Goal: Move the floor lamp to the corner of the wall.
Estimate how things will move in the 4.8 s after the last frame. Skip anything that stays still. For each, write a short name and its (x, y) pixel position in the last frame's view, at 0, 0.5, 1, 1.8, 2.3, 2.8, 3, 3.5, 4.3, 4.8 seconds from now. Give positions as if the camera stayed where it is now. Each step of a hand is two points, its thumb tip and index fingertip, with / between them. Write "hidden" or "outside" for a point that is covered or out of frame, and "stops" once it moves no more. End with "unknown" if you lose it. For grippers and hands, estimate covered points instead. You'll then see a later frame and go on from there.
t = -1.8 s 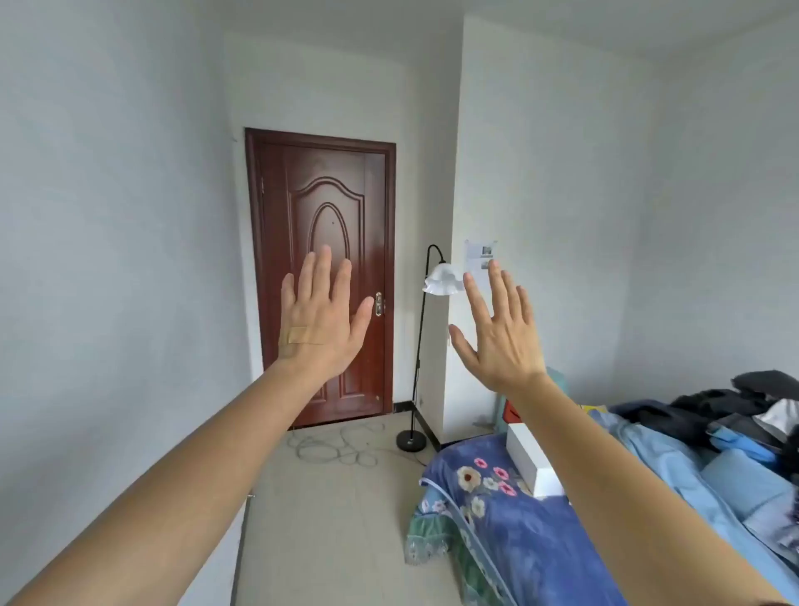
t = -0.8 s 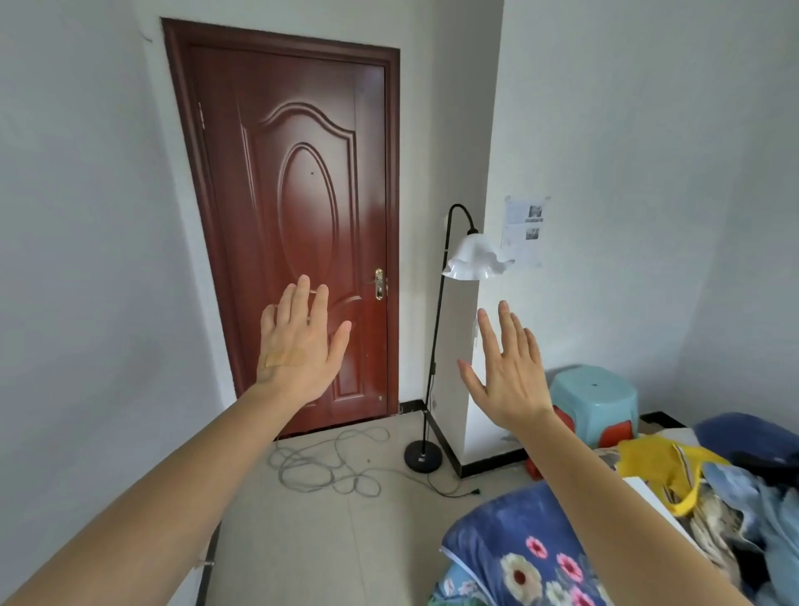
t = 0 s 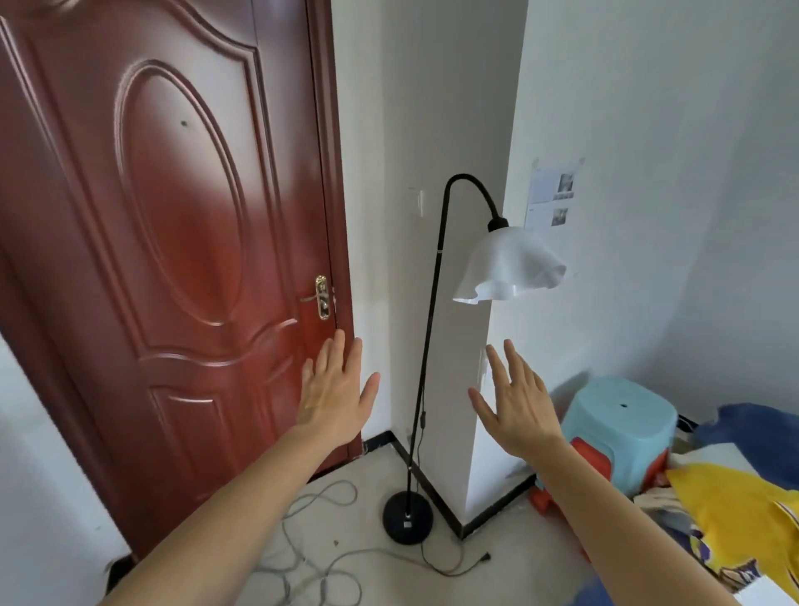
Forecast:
black floor lamp with white shade: (427, 340) (427, 340) (461, 342) (480, 375) (550, 396) outside outside hidden hidden hidden
black power cord with switch and plug: (424, 556) (424, 556) (424, 556) (402, 371) (403, 381) (365, 511) outside outside hidden hidden
left hand: (374, 370)/(355, 335) (404, 310)/(394, 295) (439, 301)/(446, 306) (436, 305)/(431, 320) (464, 311)/(452, 326) (487, 522)/(454, 532) outside unknown
right hand: (473, 387)/(494, 346) (446, 352)/(459, 331) (426, 375)/(453, 365) (419, 378)/(417, 384) (434, 401)/(435, 405) outside outside unknown

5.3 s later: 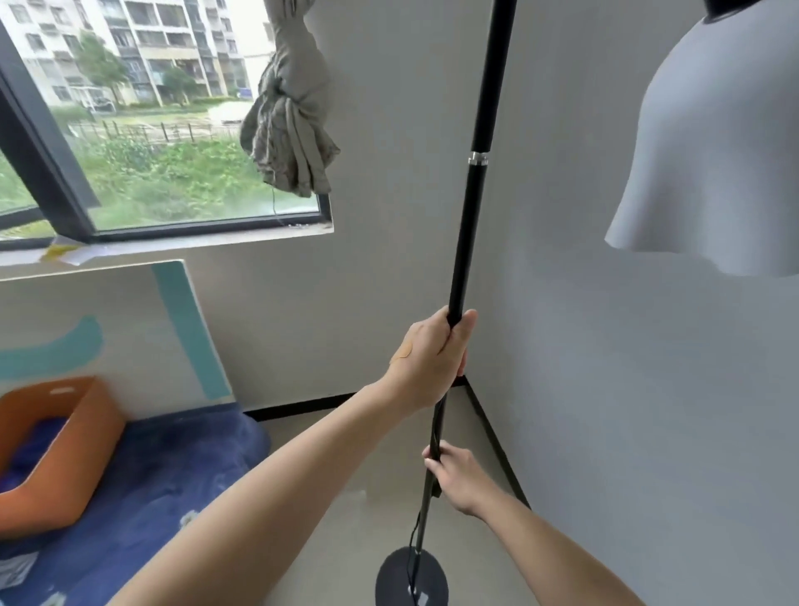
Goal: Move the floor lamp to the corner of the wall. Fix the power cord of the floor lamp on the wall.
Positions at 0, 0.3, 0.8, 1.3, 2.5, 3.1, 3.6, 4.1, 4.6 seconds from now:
black floor lamp with white shade: (457, 302) (461, 263) (442, 218) (451, 226) (440, 221) (437, 235) stops
black power cord with switch and plug: (415, 531) (435, 400) (437, 304) (409, 292) (471, 307) (453, 298) (461, 307) (476, 343) (469, 351)
left hand: (469, 310)/(456, 345) (477, 255)/(466, 281) (453, 208)/(448, 230) (448, 218)/(443, 234) (443, 223)/(440, 237) (454, 280)/(455, 282) (453, 244)/(452, 242) (460, 307)/(452, 316) (470, 333)/(467, 337)
right hand: (428, 459)/(424, 465) (436, 379)/(433, 385) (435, 299)/(435, 305) (434, 272)/(434, 277) (475, 315)/(470, 322) (448, 301)/(444, 310) (464, 361)/(458, 359) (477, 358)/(466, 364) (465, 369)/(456, 377)

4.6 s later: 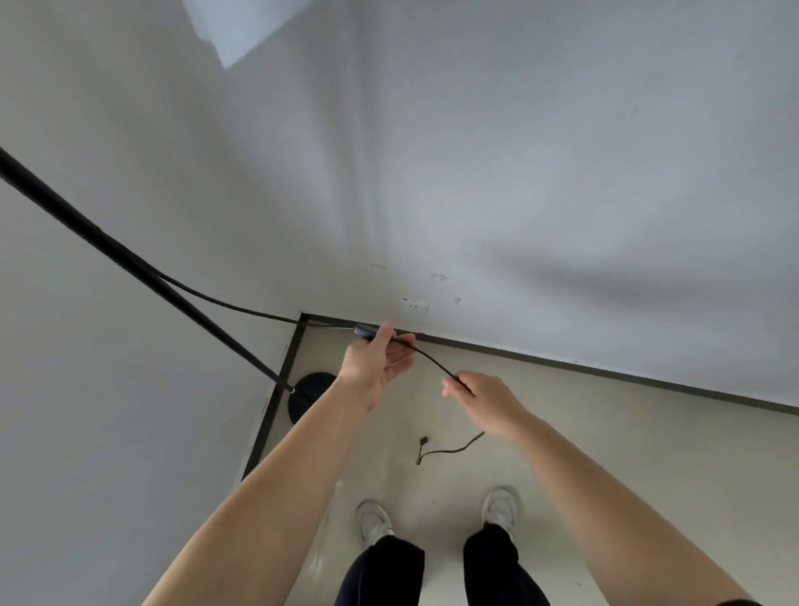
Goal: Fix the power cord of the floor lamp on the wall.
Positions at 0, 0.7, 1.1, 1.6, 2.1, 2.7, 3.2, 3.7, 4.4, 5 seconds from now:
black power cord with switch and plug: (422, 352) (358, 352) (375, 333) (393, 343) (369, 344) (359, 333) (338, 337) (329, 310) (330, 325) (328, 334)
left hand: (391, 326)/(402, 341) (412, 346)/(426, 362) (352, 307)/(368, 308) (434, 358)/(449, 365) (393, 324)/(406, 326) (393, 307)/(399, 308) (385, 289)/(387, 292) (372, 268)/(373, 269) stops
right hand: (447, 378)/(446, 398) (436, 381)/(441, 402) (522, 410)/(532, 429) (466, 395)/(472, 414) (462, 364)/(465, 378) (431, 318)/(429, 318) (407, 294)/(405, 293) (395, 278)/(397, 275) (391, 280)/(392, 278) (394, 269)/(398, 272)

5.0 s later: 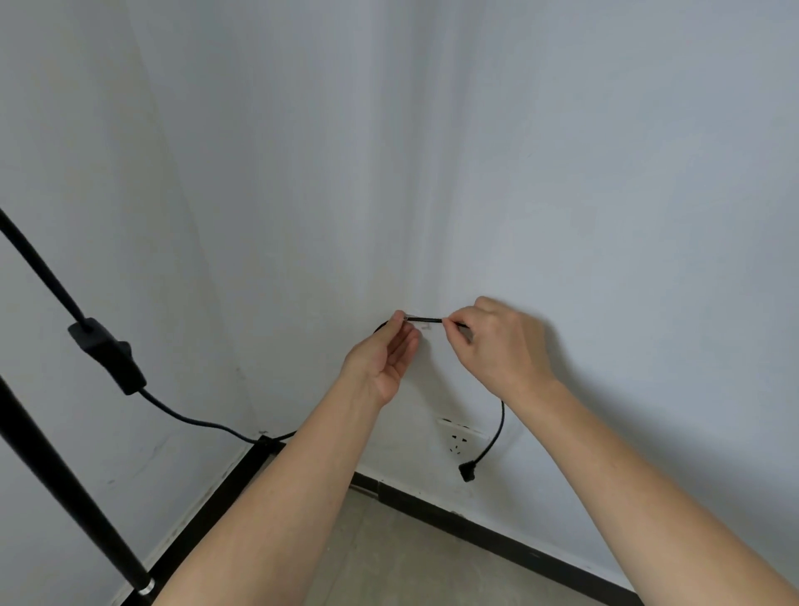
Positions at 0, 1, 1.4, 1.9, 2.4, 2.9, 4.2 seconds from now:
black power cord with switch and plug: (281, 437) (346, 394) (354, 404) (381, 403) (376, 392) (378, 396) (390, 388)
left hand: (407, 316)/(409, 324) (430, 340)/(441, 355) (444, 336)/(443, 340) (504, 358)/(506, 371) (514, 350)/(516, 362) (519, 355)/(523, 364) (525, 349)/(519, 359)
right hand: (450, 317)/(456, 328) (458, 397)/(448, 393) (471, 405)/(464, 405) (531, 382)/(525, 395) (558, 378)/(551, 378) (564, 351)/(556, 355) (542, 445)/(527, 444)

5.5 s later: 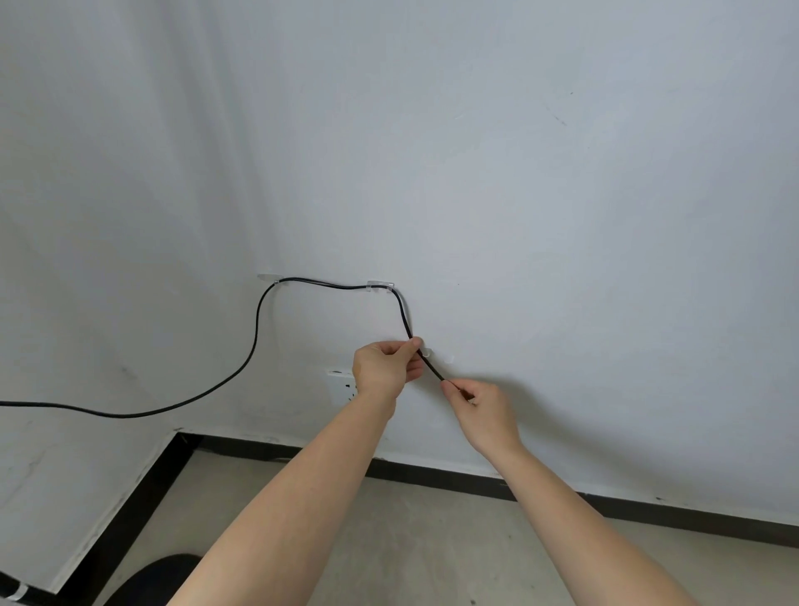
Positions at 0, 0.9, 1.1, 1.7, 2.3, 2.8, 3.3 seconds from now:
black power cord with switch and plug: (255, 344) (256, 341) (256, 342) (248, 333) (260, 340) (260, 335) (260, 328)
left hand: (417, 342)/(416, 352) (431, 357)/(425, 358) (430, 354)/(426, 356) (425, 322)/(426, 328) (427, 354)/(425, 354) (429, 388)/(425, 390) (425, 390)/(417, 394)
right hand: (445, 383)/(440, 395) (458, 387)/(458, 390) (461, 399)/(458, 397) (421, 390)/(419, 398) (432, 410)/(429, 403) (415, 334)/(420, 324) (420, 329)/(420, 331)

